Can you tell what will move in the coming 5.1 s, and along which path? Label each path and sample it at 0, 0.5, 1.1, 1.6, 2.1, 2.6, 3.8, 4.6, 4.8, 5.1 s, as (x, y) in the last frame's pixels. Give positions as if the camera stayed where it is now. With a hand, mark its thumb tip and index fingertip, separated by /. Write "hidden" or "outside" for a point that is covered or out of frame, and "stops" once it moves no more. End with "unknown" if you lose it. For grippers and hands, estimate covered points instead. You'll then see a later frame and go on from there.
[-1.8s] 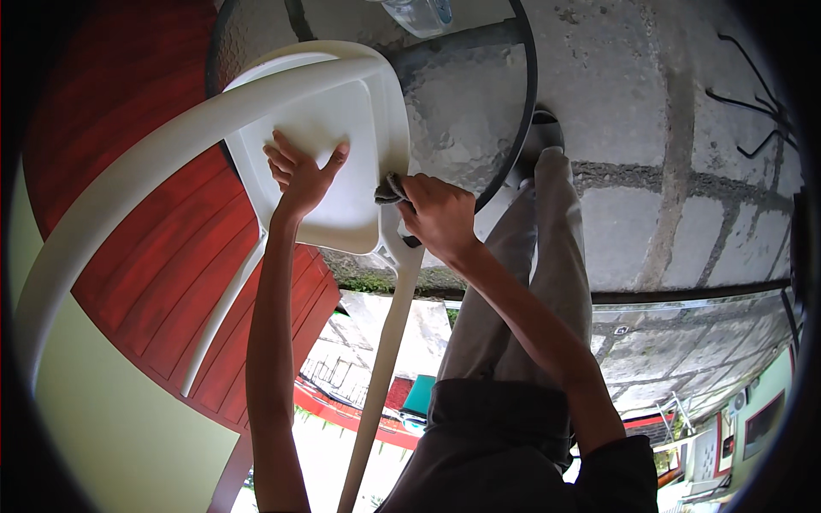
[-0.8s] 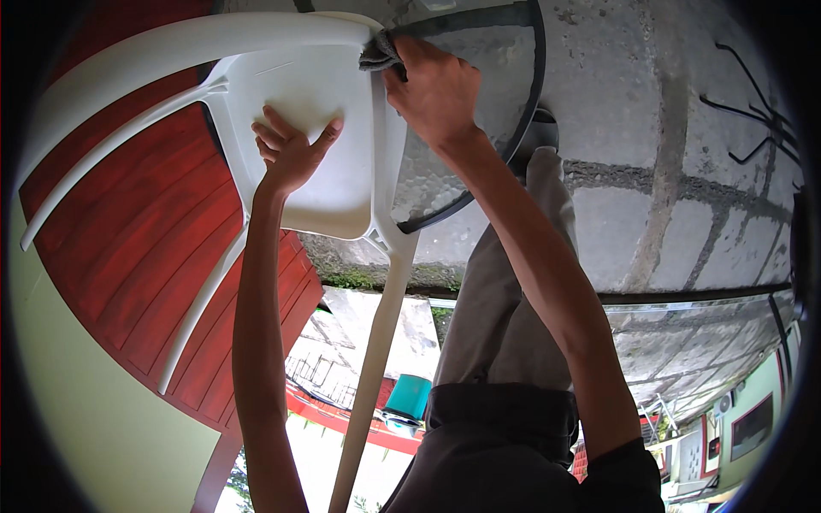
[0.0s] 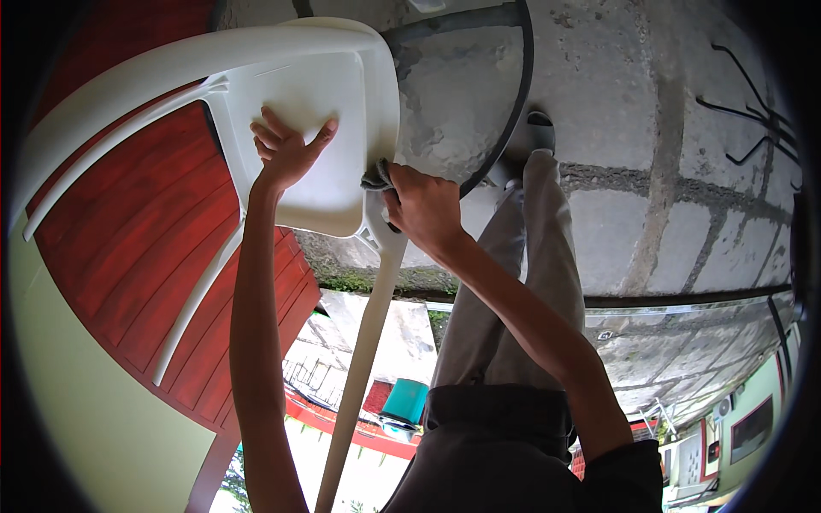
gray cleaning cloth: (377, 178) (357, 116) (357, 214) (349, 117) (392, 53) (372, 219) (396, 214) (394, 271) (396, 227) (378, 225)
right hand: (388, 190)/(395, 182) (375, 136)/(363, 110) (374, 215)/(364, 203) (371, 137)/(362, 121) (399, 94)/(404, 56) (383, 238)/(383, 208) (405, 242)/(407, 238) (409, 282)/(402, 269) (405, 250)/(409, 242) (384, 243)/(387, 226)

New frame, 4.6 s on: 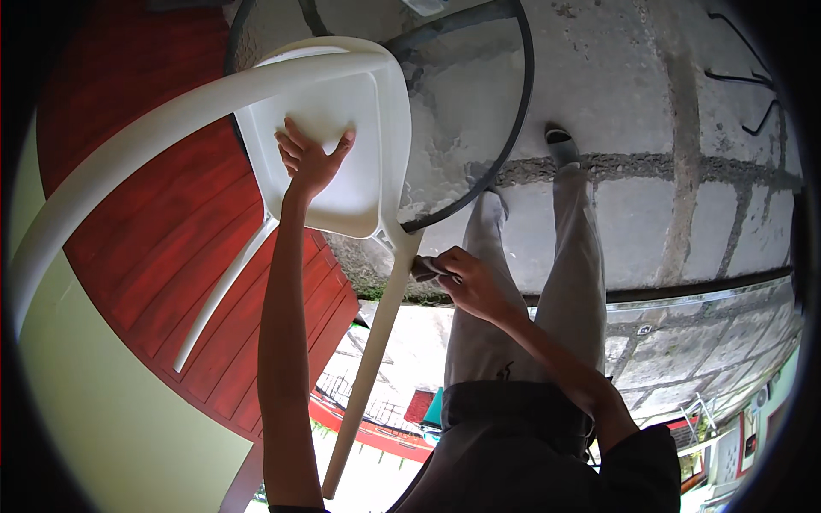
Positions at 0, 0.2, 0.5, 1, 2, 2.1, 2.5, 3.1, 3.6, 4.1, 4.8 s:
gray cleaning cloth: (426, 268) (424, 225) (407, 224) (401, 253) (397, 259) (391, 270) (394, 261) (367, 301) (363, 313) (421, 278) (388, 321)
right hand: (441, 279)/(434, 266) (435, 247)/(438, 239) (414, 241)/(416, 225) (402, 268)/(400, 268) (400, 278)/(389, 270) (396, 289)/(382, 275) (396, 271)/(386, 257) (376, 305)/(368, 298) (369, 316)/(360, 305) (422, 298)/(424, 277) (379, 332)/(384, 317)

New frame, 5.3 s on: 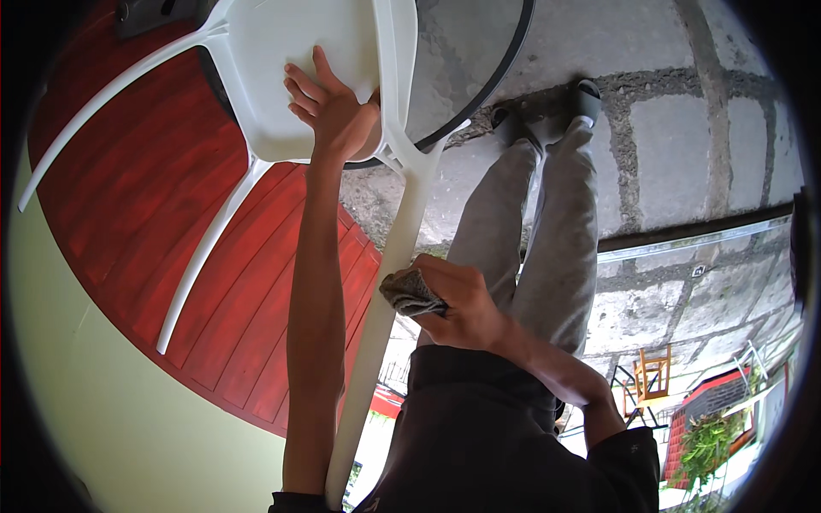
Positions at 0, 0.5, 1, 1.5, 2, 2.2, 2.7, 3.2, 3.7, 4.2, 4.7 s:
gray cleaning cloth: (409, 291) (414, 282) (418, 239) (415, 246) (433, 158) (417, 164) (418, 171) (423, 168) (413, 159) (391, 145) (406, 163)
left hand: (384, 89)/(307, 53) (385, 89)/(309, 52) (389, 88)/(312, 54) (390, 89)/(317, 53) (393, 89)/(317, 52) (393, 87)/(320, 48) (318, 67)/(286, 60) (321, 59)/(289, 59) stops
right hand: (417, 281)/(408, 266) (424, 287)/(406, 265) (430, 266)/(410, 247) (424, 259)/(411, 236) (447, 174)/(429, 154) (436, 171)/(415, 153) (437, 167)/(417, 160) (436, 164)/(417, 152) (426, 157)/(410, 146) (401, 140)/(390, 132) (420, 163)/(401, 150)

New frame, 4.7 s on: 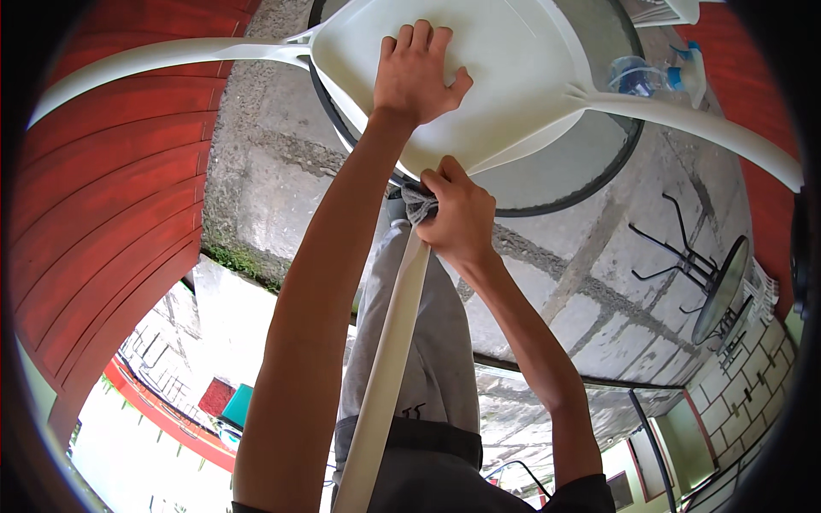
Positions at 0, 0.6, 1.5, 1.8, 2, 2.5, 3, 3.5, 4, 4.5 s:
gray cleaning cloth: (418, 203) (415, 187) (443, 217) (465, 203) (430, 232) (424, 233) (405, 274) (357, 448) (399, 318) (385, 425)
left hand: (457, 70)/(444, 40) (458, 69)/(443, 38) (458, 69)/(442, 39) (456, 68)/(443, 40) (460, 69)/(447, 41) (461, 68)/(443, 32) (473, 62)/(456, 24) (464, 70)/(443, 42) stops
right hand: (429, 213)/(428, 192) (429, 191)/(430, 177) (445, 216)/(437, 208) (454, 216)/(452, 201) (424, 241)/(417, 222) (417, 232)/(422, 251) (400, 278)/(404, 299) (354, 473)/(341, 448) (394, 314)/(397, 346) (371, 447)/(366, 440)

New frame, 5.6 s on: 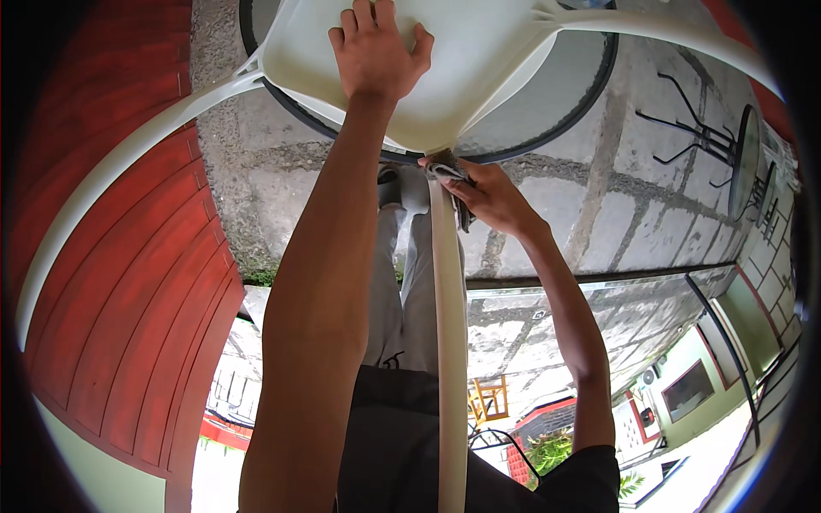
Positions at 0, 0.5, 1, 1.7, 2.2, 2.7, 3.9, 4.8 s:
gray cleaning cloth: (445, 172) (445, 164) (451, 176) (475, 179) (447, 224) (435, 249) (392, 266) (399, 226)
left hand: (417, 28)/(392, 9) (418, 28)/(393, 12) (420, 28)/(391, 4) (421, 24)/(395, 10) (412, 27)/(389, 15) (407, 21)/(386, 9) (391, 14)/(371, 5) (398, 20)/(378, 10)
right hand: (441, 179)/(436, 172) (439, 171)/(424, 168) (445, 184)/(430, 186) (474, 173)/(463, 194) (447, 226)/(422, 233) (437, 261)/(409, 256) (395, 280)/(371, 278) (403, 228)/(379, 241)

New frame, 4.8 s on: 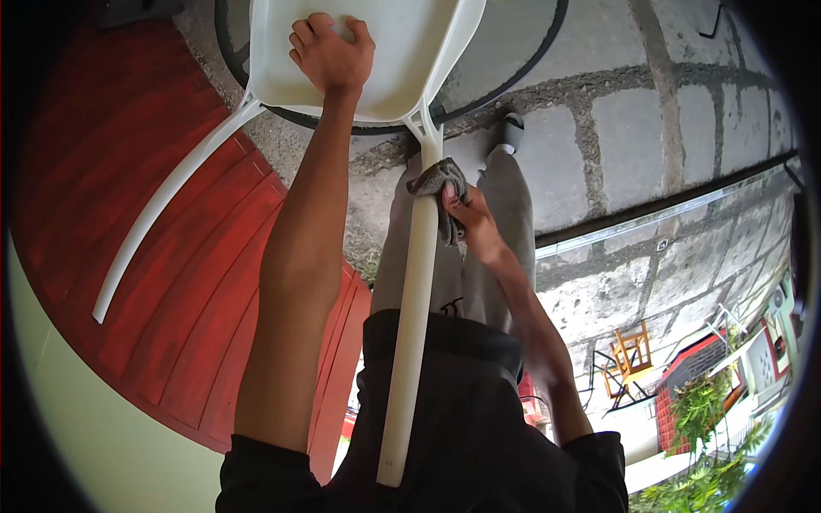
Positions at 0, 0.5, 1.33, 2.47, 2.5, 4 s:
gray cleaning cloth: (439, 183) (403, 385) (400, 328) (435, 433) (435, 433) (445, 429)
left hand: (353, 21)/(332, 23) (354, 19)/(331, 20) (347, 14)/(325, 16) (374, 466)/(411, 415) (377, 468)/(413, 416) (389, 462)/(408, 421)
right hand: (441, 184)/(427, 203) (398, 401)/(376, 387) (397, 347)/(374, 333) (408, 463)/(419, 396) (409, 465)/(418, 397) (413, 464)/(411, 407)

